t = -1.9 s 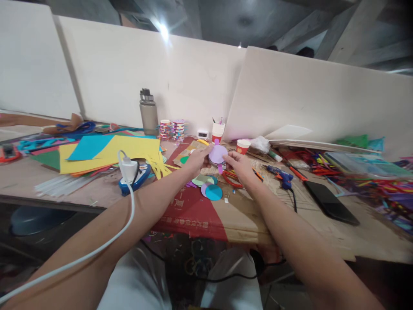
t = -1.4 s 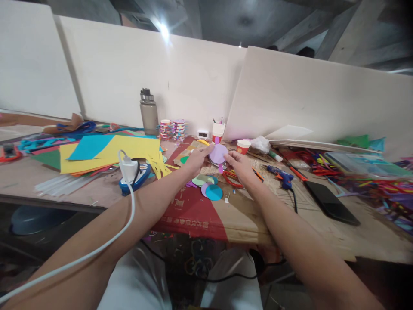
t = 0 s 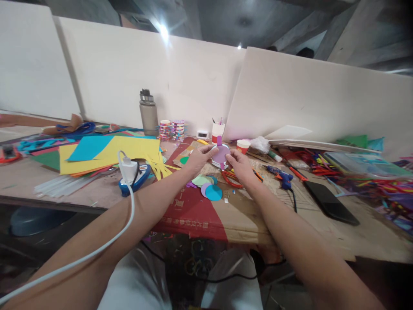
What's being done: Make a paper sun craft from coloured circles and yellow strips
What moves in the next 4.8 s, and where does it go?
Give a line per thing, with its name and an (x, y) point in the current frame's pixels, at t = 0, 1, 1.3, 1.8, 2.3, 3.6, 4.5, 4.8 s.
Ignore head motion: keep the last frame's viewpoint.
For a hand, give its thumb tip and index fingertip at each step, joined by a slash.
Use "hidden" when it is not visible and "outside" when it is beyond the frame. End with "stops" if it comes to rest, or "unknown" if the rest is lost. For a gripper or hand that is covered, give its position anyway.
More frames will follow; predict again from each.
lilac layered paper disc with purple tabs: (221, 157) (219, 155) (220, 156) (221, 155) (220, 156) (217, 155) (203, 151) (199, 150)
right hand: (225, 156)/(224, 157) (223, 159)/(224, 159) (223, 159)/(224, 154) (223, 159)/(224, 152) (222, 158)/(224, 154) (222, 157)/(227, 159) (211, 171)/(211, 172) (209, 162)/(212, 160)

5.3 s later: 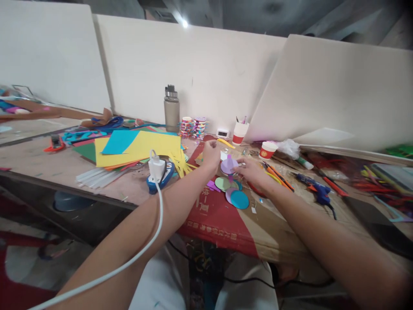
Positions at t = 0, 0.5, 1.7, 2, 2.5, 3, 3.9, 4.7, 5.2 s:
yellow paper strip: hidden hidden hidden hidden hidden hidden (251, 152) (240, 146) (231, 147)
left hand: (221, 144)/(217, 142) (214, 140)/(212, 136) (277, 195)/(266, 192) (287, 207)/(269, 201) (278, 187)/(265, 188) (269, 175)/(257, 178) (253, 147)/(248, 155) (240, 142)/(239, 143) (237, 142)/(234, 143)
right hand: (232, 169)/(234, 164) (232, 170)/(231, 169) (195, 164)/(195, 165) (187, 164)/(185, 164) (181, 158)/(184, 160) unknown

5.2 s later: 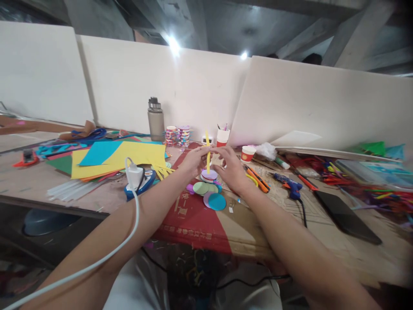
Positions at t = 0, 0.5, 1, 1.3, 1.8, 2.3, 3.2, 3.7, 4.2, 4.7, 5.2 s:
yellow paper strip: (208, 153) (212, 148) (224, 152) (226, 151) (228, 150) (228, 152) (229, 152) (229, 153) (229, 153) (223, 147) (206, 154)
left hand: (213, 148)/(211, 150) (217, 149)/(213, 152) (228, 159)/(224, 163) (225, 154)/(226, 159) (228, 160)/(223, 165) (228, 159)/(221, 166) (228, 160)/(220, 166) (228, 159)/(220, 166) (227, 160)/(219, 164) (213, 147)/(209, 151) (202, 139)/(202, 142)
right hand: (214, 165)/(209, 151) (212, 162)/(213, 164) (223, 153)/(225, 154) (225, 152)/(228, 153) (228, 148)/(232, 150) (233, 146)/(236, 148) (235, 145)/(237, 143) (236, 144)/(238, 146) (238, 144)/(239, 146) (234, 146)/(236, 149) (212, 165)/(215, 168)

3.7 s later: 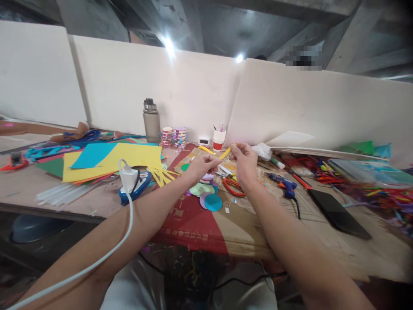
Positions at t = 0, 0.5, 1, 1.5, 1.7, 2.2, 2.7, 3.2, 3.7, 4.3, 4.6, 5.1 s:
yellow paper strip: (225, 154) (225, 154) (219, 148) (203, 155) (202, 155) (206, 154) (215, 153) (216, 153) (208, 156) (208, 156) (207, 156) (215, 155)
left hand: (224, 160)/(216, 167) (223, 161)/(216, 165) (209, 148)/(205, 152) (198, 140)/(199, 143) (198, 141)/(197, 144) (203, 144)/(201, 145) (222, 158)/(216, 158) (224, 159)/(220, 162) (211, 145)/(210, 150) (210, 146)/(209, 150) (210, 146)/(209, 150) (223, 159)/(220, 163)
right hand: (232, 145)/(233, 147) (233, 145)/(235, 147) (230, 147)/(231, 150) (208, 166)/(212, 169) (206, 167)/(210, 170) (207, 166)/(212, 168) (216, 154)/(217, 154) (219, 153)/(219, 156) (208, 161)/(209, 169) (208, 168)/(212, 173) (209, 168)/(210, 170) (218, 156)/(217, 156)

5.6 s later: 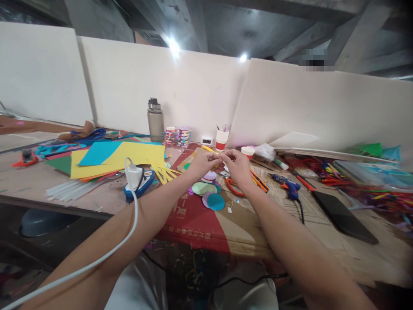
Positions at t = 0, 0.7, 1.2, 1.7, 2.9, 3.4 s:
yellow paper strip: (219, 153) (218, 156) (218, 157) (205, 156) (197, 151) (198, 151)
scissors with red and yellow handles: (230, 182) (230, 182) (230, 182) (231, 179) (222, 164) (221, 166)
left hand: (226, 161)/(225, 164) (225, 162)/(223, 165) (222, 159)/(219, 162) (211, 151)/(209, 155) (199, 144)/(200, 147) (199, 145)/(200, 147)
right hand: (222, 156)/(221, 158) (223, 156)/(224, 161) (227, 151)/(225, 153) (232, 178)/(231, 175) (217, 166)/(221, 175) (215, 168)/(222, 177)

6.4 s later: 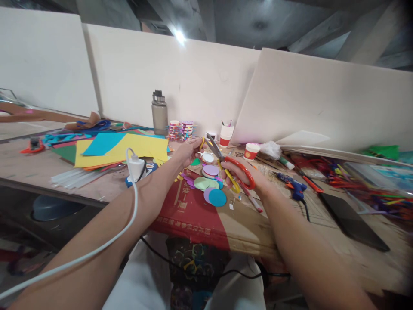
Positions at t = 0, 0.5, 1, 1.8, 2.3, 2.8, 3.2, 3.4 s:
yellow paper strip: (202, 144) (203, 144) (205, 145) (205, 145) (205, 145) (203, 152) (207, 150) (211, 152)
scissors with red and yellow handles: (224, 162) (224, 162) (224, 161) (224, 161) (224, 161) (235, 171) (232, 173) (232, 173)
left hand: (204, 139)/(205, 142) (205, 138)/(205, 142) (208, 139)/(206, 145) (209, 139)/(205, 146) (209, 139)/(206, 145) (208, 139)/(205, 145) (212, 142)/(210, 149) (217, 144)/(215, 151)
right hand: (219, 164)/(224, 172) (219, 164)/(224, 172) (222, 163)/(222, 173) (221, 162)/(225, 174) (220, 161)/(224, 171) (235, 167)/(238, 171) (234, 175)/(237, 172) (229, 161)/(230, 162)

